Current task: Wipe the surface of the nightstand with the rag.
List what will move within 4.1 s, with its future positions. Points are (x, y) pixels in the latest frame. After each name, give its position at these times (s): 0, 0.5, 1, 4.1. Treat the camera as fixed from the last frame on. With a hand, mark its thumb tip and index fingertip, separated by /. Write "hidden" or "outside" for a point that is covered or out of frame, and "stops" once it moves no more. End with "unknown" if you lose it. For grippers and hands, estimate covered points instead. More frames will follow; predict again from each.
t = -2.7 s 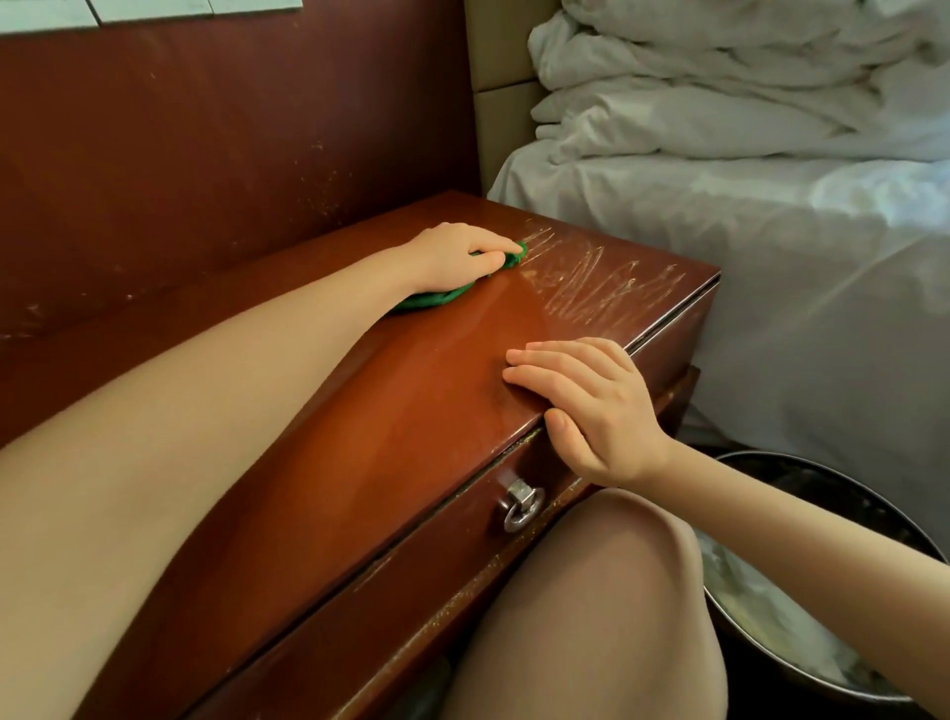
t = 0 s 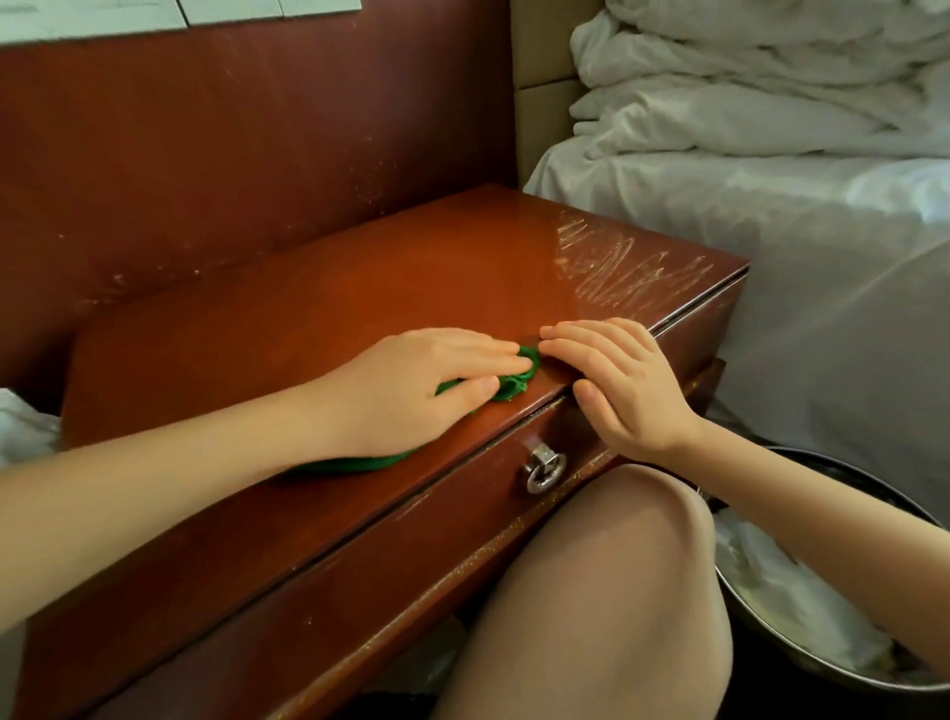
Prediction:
green rag: hidden hidden (504, 249) (528, 235)
right hand: (569, 357)/(538, 332) (571, 363)/(539, 336) (571, 370)/(537, 336) (582, 372)/(542, 338)

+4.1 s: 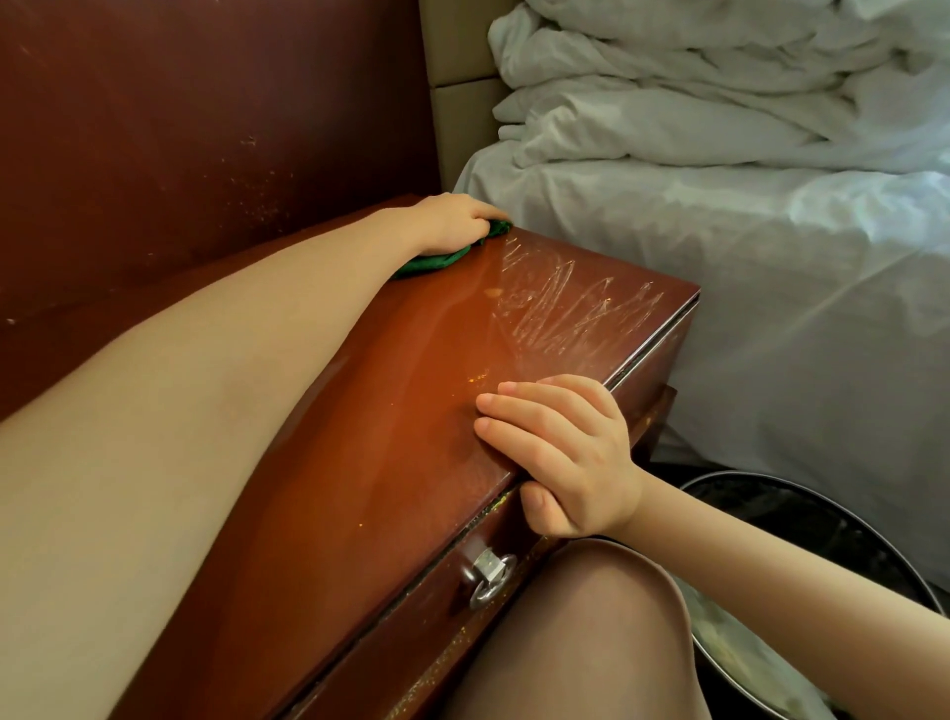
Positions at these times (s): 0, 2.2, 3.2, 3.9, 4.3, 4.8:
green rag: (456, 254) (440, 300) (475, 262) (450, 350) (441, 364) (463, 293)
left hand: (480, 219)/(510, 215) (475, 273)/(513, 264) (505, 230)/(536, 227) (488, 327)/(546, 315) (482, 346)/(540, 339) (501, 267)/(542, 260)

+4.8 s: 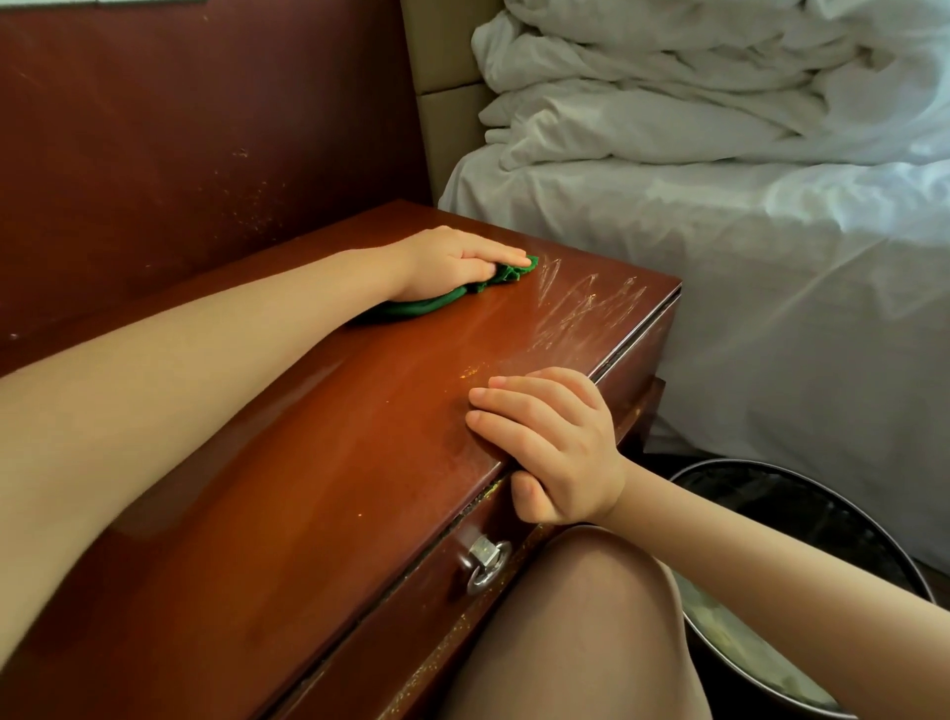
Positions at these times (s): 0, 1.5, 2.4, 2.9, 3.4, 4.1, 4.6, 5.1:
green rag: (454, 294) (476, 308) (469, 301) (494, 264) (502, 264) (495, 298) (474, 345) (409, 323)
left hand: (490, 267)/(530, 260) (511, 290)/(556, 279) (507, 276)/(546, 267) (529, 230)/(554, 231) (535, 232)/(561, 234) (531, 279)/(572, 267) (510, 330)/(563, 320) (440, 291)/(476, 277)

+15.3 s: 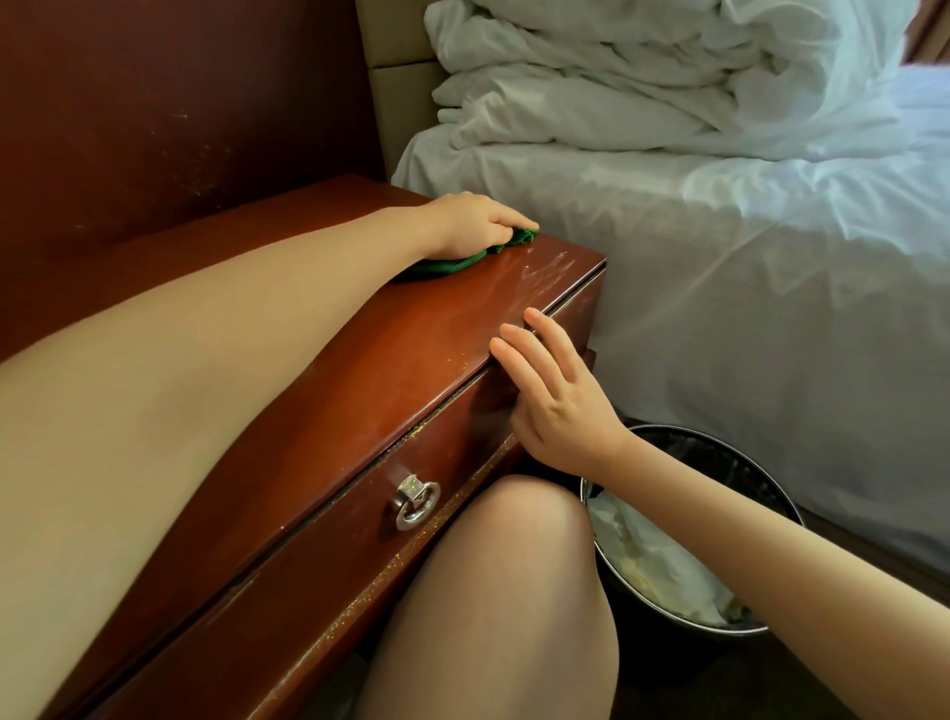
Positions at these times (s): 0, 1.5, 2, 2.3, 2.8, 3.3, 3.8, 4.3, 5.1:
green rag: (472, 258) (410, 315) (494, 265) (504, 262) (512, 272) (453, 285) (498, 275) (499, 295) (493, 267)
left hand: (508, 228)/(535, 226) (436, 300)/(442, 296) (528, 243)/(566, 240) (534, 246)/(575, 243) (528, 264)/(575, 254) (484, 270)/(530, 262) (535, 261)/(581, 255) (517, 286)/(566, 279) (530, 245)/(569, 238)
right hand: (525, 385)/(486, 324) (468, 404)/(484, 326) (485, 390)/(484, 326) (572, 262)/(581, 227) (559, 257)/(580, 246) (534, 303)/(576, 244) (531, 302)/(567, 245) (541, 313)/(571, 248) (535, 325)/(573, 248)

